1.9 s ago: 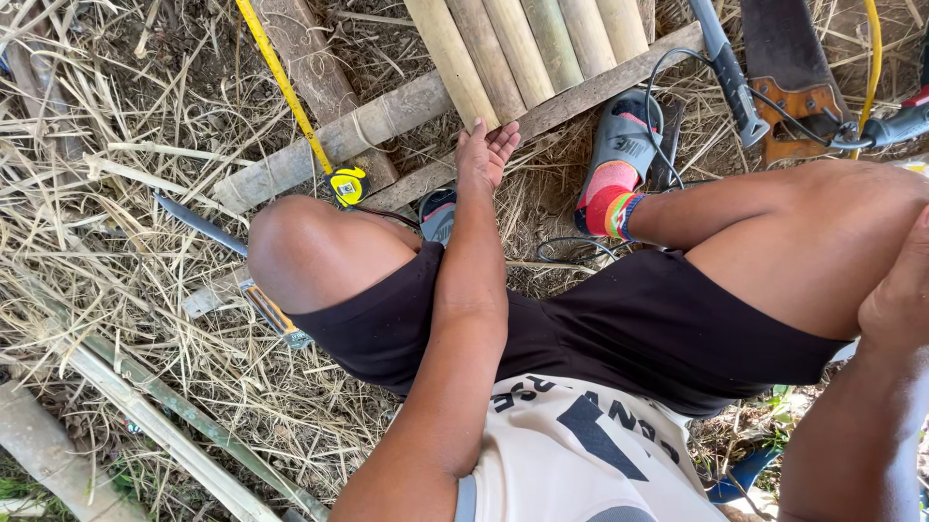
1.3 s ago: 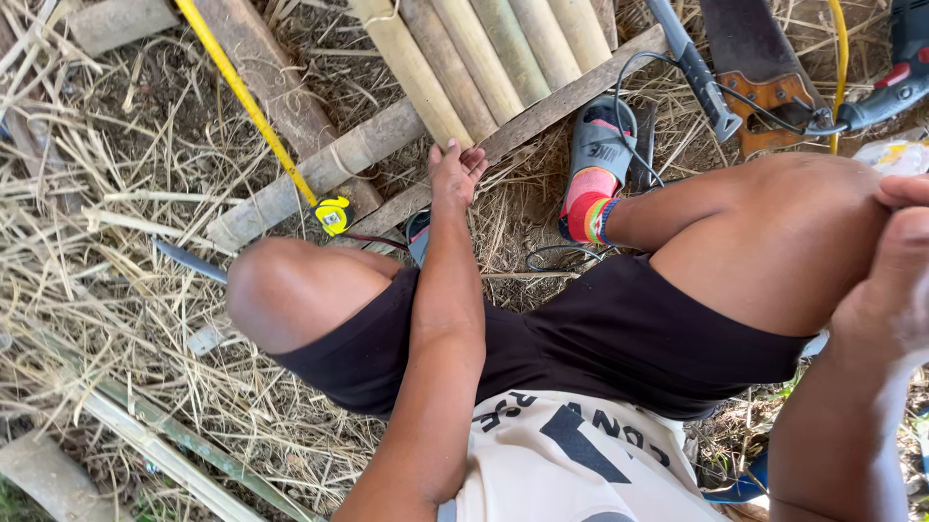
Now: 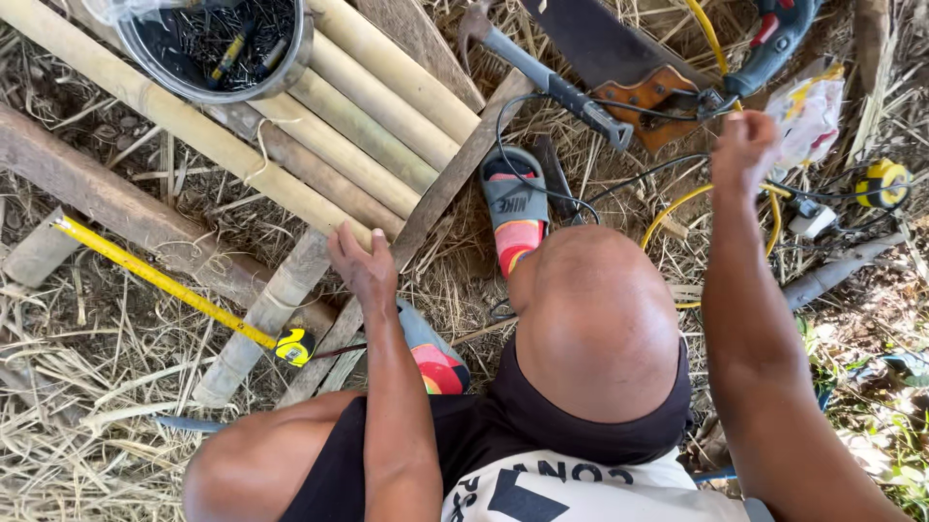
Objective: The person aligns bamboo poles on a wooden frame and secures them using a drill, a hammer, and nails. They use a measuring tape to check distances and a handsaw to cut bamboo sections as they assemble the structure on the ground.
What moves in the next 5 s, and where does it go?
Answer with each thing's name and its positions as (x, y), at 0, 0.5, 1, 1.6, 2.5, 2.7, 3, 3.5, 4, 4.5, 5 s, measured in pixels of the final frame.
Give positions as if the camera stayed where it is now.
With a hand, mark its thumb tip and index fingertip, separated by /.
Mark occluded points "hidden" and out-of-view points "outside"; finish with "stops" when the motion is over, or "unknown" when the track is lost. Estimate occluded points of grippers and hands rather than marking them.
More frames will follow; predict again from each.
dark green Bosch power drill: (777, 35) hidden hidden hidden (312, 200) (308, 208) (319, 198) (332, 187) (354, 161) (364, 153) (359, 158)
left hand: (377, 231)/(341, 221) (347, 244)/(328, 243) (346, 242)/(362, 243) (349, 251)/(298, 236) (356, 245)/(293, 224) (357, 243)/(292, 222) stops

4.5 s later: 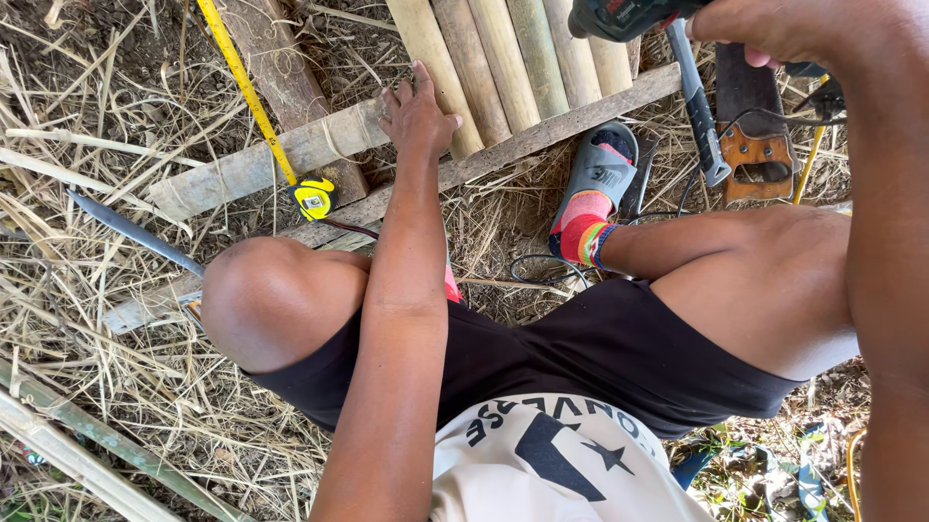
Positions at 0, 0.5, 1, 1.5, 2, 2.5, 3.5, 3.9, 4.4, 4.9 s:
dark green Bosch power drill: (636, 13) (631, 14) (629, 14) (635, 5) (637, 4) (627, 7) (620, 16) (619, 18) stops
left hand: (461, 122)/(416, 61) (460, 121)/(415, 60) (461, 120)/(415, 61) (571, 143)/(573, 86) (571, 119)/(587, 85) stops
right hand: (707, 30)/(732, 36) (703, 25)/(727, 27) (700, 23)/(725, 29) (696, 17)/(725, 24) (696, 26)/(725, 30) (689, 22)/(710, 23) (702, 24)/(722, 30) (703, 24)/(718, 31) (698, 16)/(738, 44) (697, 20)/(728, 39)

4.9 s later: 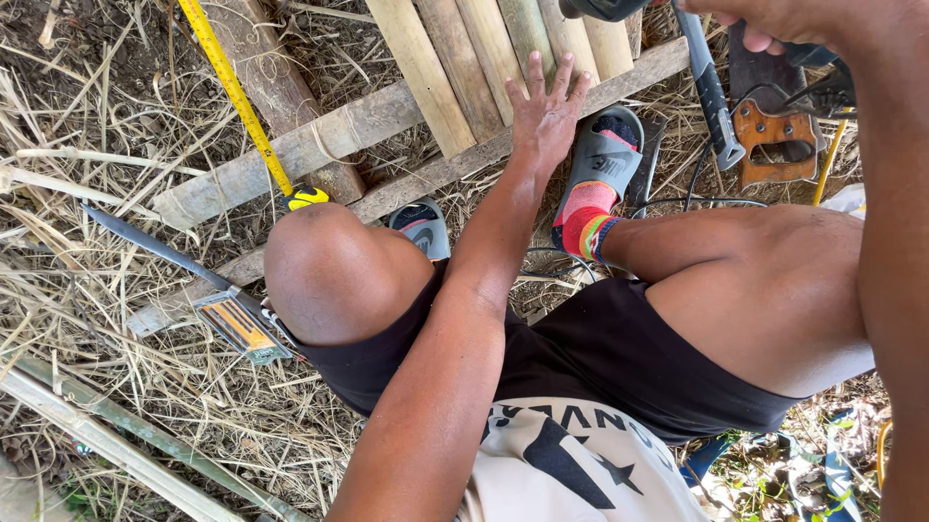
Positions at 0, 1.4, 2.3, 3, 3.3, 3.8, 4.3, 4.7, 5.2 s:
dark green Bosch power drill: (607, 9) (604, 8) (603, 6) (597, 7) (599, 16) (593, 21) (582, 24) stops
right hand: (692, 1)/(728, 19) (735, 39)/(694, 0) (725, 34)/outside (713, 18)/(735, 31) (706, 37)/(692, 26) (695, 35)/(681, 29) (686, 47)/(666, 38) (697, 52)/(671, 40) (687, 54)/(672, 44)

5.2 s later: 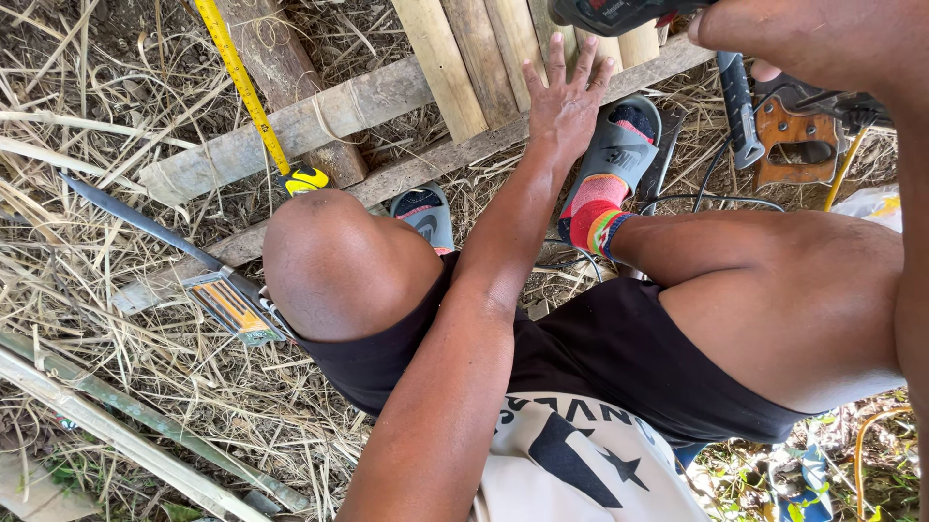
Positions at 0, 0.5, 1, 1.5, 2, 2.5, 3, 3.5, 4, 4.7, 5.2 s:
right hand: (727, 49)/(712, 37) (729, 47)/(721, 36) (725, 45)/(715, 38) (702, 44)/(690, 28) (685, 49)/(718, 11) (702, 43)/(741, 41) (697, 40)/(720, 17) (690, 39)/(717, 16) (682, 45)/(709, 22) (701, 48)/(698, 35) (731, 39)/(708, 38)

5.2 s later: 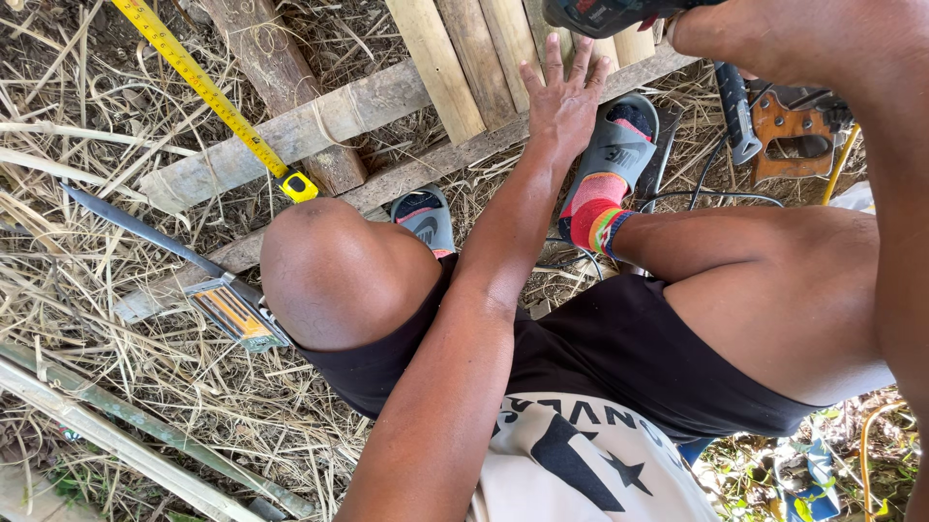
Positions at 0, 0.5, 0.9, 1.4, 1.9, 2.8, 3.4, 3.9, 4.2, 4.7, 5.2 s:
dark green Bosch power drill: (613, 15) (613, 15) (613, 15) (612, 16) (613, 15) (600, 20) (581, 30) stops
right hand: (726, 37)/(703, 36) (709, 36)/(704, 31) (722, 33)/(704, 33) (721, 40)/(696, 37) (724, 38)/(700, 39) (695, 51)/(692, 36) (684, 54)/(681, 43) (686, 51)/(673, 39) (692, 49)/(678, 37) (691, 52)/(679, 40) (683, 57)/(676, 45)

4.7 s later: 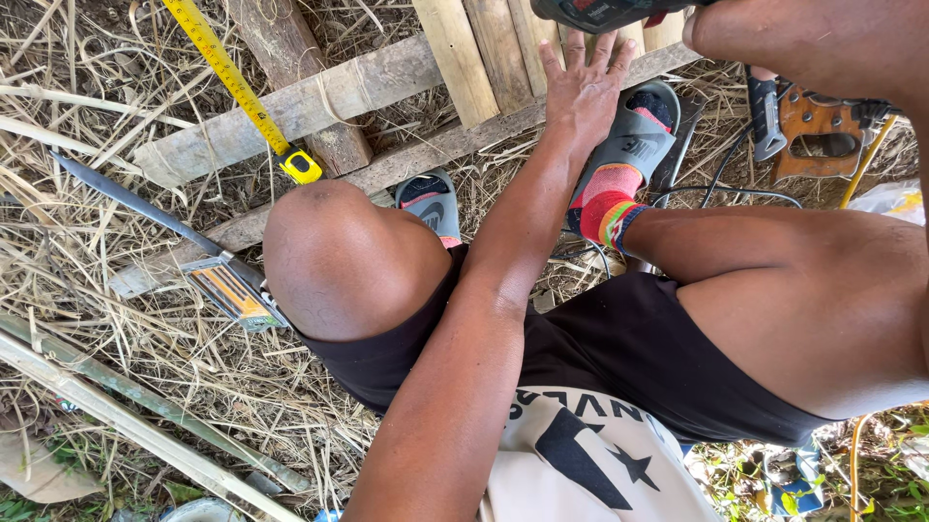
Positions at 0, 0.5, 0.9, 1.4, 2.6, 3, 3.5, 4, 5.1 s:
dark green Bosch power drill: (607, 13) (608, 14) (606, 13) (617, 16) outside outside stops
left hand: (591, 96)/(632, 40) (597, 87)/(635, 37) (589, 98)/(631, 40) (592, 96)/(633, 39) (599, 101)/(624, 58) (597, 105)/(626, 53) (594, 107)/(624, 52) stops
right hand: (725, 40)/(713, 26) (717, 45)/(710, 32) (720, 47)/(714, 36) (698, 56)/(708, 45) (675, 60)/(712, 21) (675, 65)/(707, 28) (679, 64)/(706, 31) stops

